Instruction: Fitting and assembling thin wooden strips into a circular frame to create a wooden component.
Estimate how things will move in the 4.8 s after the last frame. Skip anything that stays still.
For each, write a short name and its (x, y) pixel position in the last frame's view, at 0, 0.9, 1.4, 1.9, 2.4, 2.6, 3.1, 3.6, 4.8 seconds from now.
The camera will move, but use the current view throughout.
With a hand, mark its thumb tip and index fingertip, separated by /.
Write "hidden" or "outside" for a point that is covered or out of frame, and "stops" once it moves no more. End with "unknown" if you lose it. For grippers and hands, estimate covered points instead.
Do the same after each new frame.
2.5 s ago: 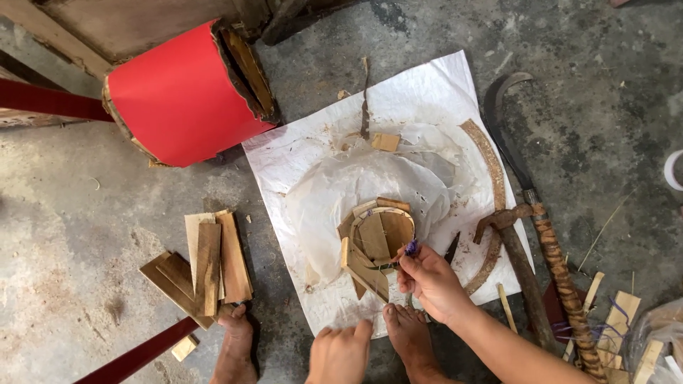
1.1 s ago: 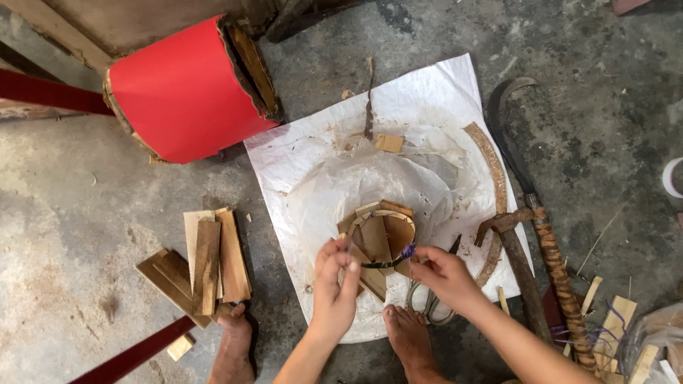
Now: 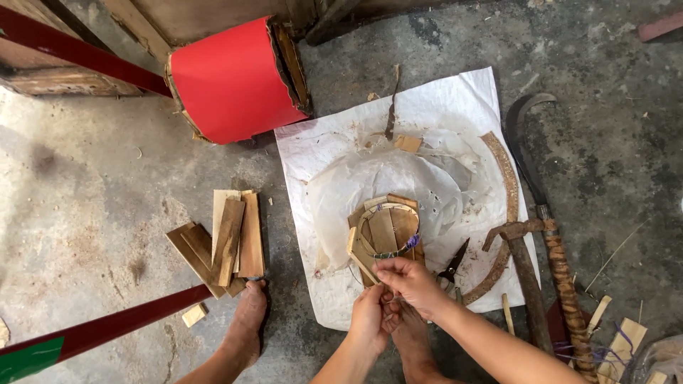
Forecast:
circular frame with wooden strips: (385, 235) (395, 236) (390, 232) (390, 238) (405, 228) stops
thin purple string: (357, 279) hidden hidden hidden (366, 249) (350, 266) (374, 289) (394, 275) hidden
left hand: (378, 284)/(383, 290) (394, 250)/(386, 254) (380, 247)/(376, 242) (376, 251)/(375, 246) (360, 254)/(371, 251) (349, 266)/(358, 273) (367, 293)/(374, 292) (399, 281)/(399, 288) (396, 243)/(393, 237)
right hand: (382, 277)/(375, 268) (388, 250)/(388, 249) (409, 271)/(400, 244) (416, 245)/(417, 243) (433, 235)/(432, 233) (433, 235)/(432, 231) (436, 234)/(433, 230) (416, 266)/(411, 245) (400, 234)/(396, 232)

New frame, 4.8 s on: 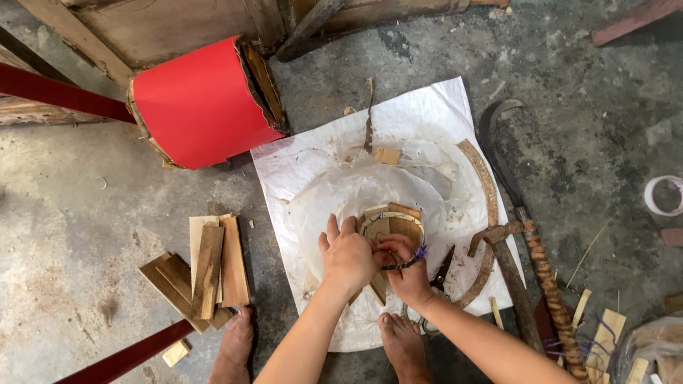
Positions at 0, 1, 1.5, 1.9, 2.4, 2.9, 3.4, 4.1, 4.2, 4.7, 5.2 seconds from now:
thin purple string: hidden (346, 278) (356, 304) hidden hidden hidden (357, 234) (375, 242) (379, 242) (381, 234) (354, 268)
left hand: (380, 260)/(375, 253) (340, 282)/(343, 281) (360, 299)/(364, 295) (348, 301)/(334, 298) (381, 254)/(372, 255) (371, 254)/(367, 249) (372, 259)/(370, 249) (372, 264)/(373, 258) (372, 265)/(373, 258) (366, 272)/(360, 248) (364, 259)/(361, 253)
right hand: (382, 250)/(378, 248) (394, 283)/(389, 274) (377, 289)/(368, 283) (378, 273)/(373, 272) (382, 250)/(378, 252) (400, 281)/(400, 260) (370, 243)/(364, 235) (376, 238)/(370, 239) (377, 236)/(371, 237) (376, 228)/(371, 230) (380, 265)/(374, 254)

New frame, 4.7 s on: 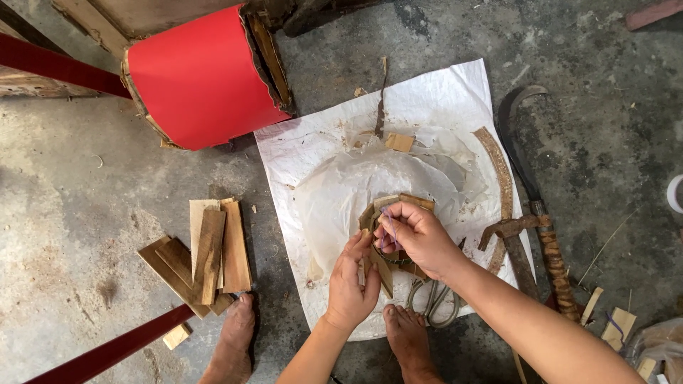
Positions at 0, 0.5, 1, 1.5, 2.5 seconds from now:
thin purple string: (391, 229) (360, 263) (353, 283) (352, 266) (350, 232)
left hand: (373, 267)/(367, 242) (371, 255)/(368, 247) (372, 274)/(370, 275) (337, 260)/(337, 249) (362, 241)/(364, 242)
right hand: (385, 223)/(380, 224) (390, 263)/(384, 252) (380, 271)/(373, 274) (381, 257)/(379, 256) (389, 277)/(383, 274)

